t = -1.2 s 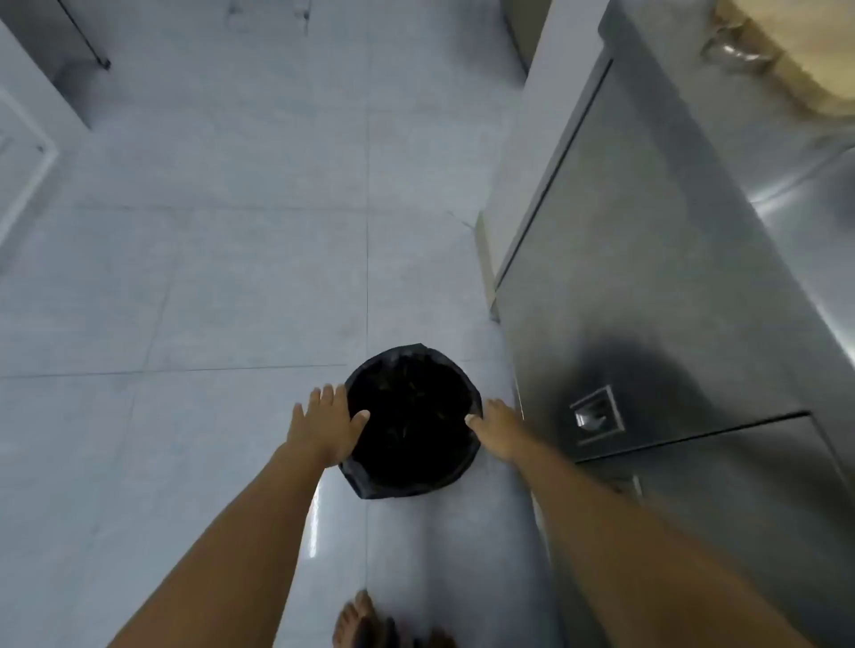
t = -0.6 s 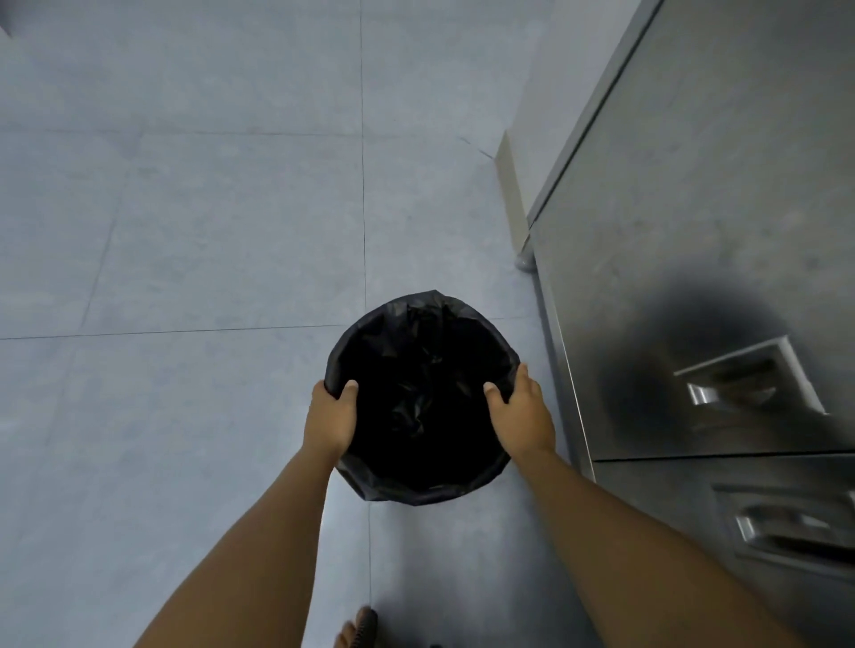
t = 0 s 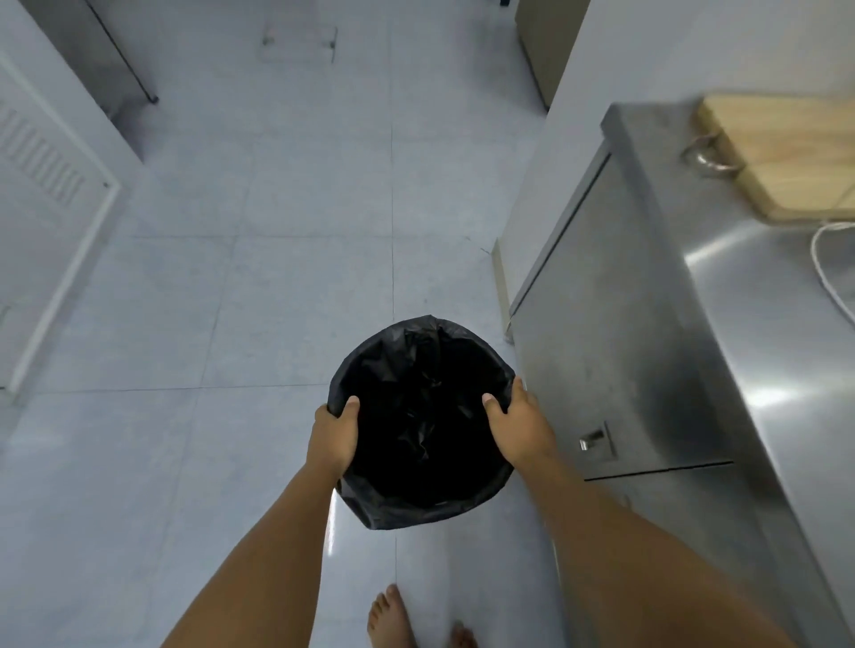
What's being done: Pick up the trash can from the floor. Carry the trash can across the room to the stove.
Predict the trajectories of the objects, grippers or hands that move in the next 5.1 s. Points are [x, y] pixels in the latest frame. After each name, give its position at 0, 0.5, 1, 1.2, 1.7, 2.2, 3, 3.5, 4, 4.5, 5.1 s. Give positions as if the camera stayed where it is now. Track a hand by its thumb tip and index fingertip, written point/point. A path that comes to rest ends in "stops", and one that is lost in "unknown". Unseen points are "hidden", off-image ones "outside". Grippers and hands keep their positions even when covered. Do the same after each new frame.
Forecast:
round trash can with black liner: [422, 421] [410, 363] [439, 229] [456, 161] [448, 45] outside outside outside outside outside outside
left hand: [352, 396]/[339, 406] [314, 313]/[300, 333] [351, 163]/[335, 200] [371, 98]/[355, 144] outside/[366, 40] outside outside outside outside outside outside
right hand: [489, 391]/[519, 374] [502, 317]/[537, 304] [524, 168]/[537, 188] [530, 104]/[539, 132] outside/[516, 30] outside outside outside outside outside outside

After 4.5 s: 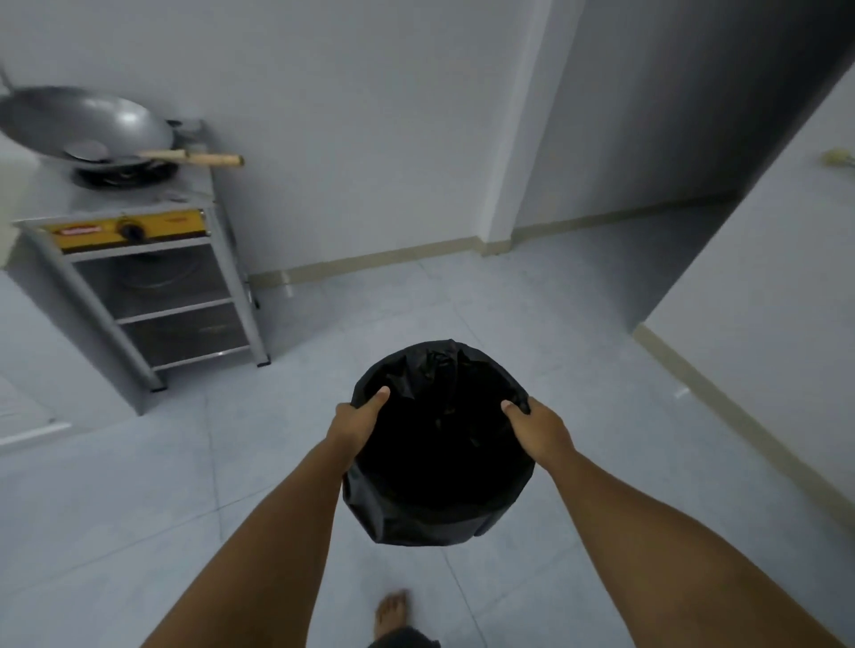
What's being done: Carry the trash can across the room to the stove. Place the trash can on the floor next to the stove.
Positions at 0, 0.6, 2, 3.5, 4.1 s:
round trash can with black liner: [440, 441] [366, 337] [314, 257] [308, 280] [302, 267]
left hand: [388, 384]/[366, 407] [321, 299]/[305, 337] [289, 246]/[282, 265] [292, 286]/[276, 294] [290, 274]/[271, 271]
right hand: [504, 400]/[513, 405] [409, 302]/[418, 307] [335, 243]/[346, 245] [327, 280]/[339, 274] [319, 269]/[332, 261]

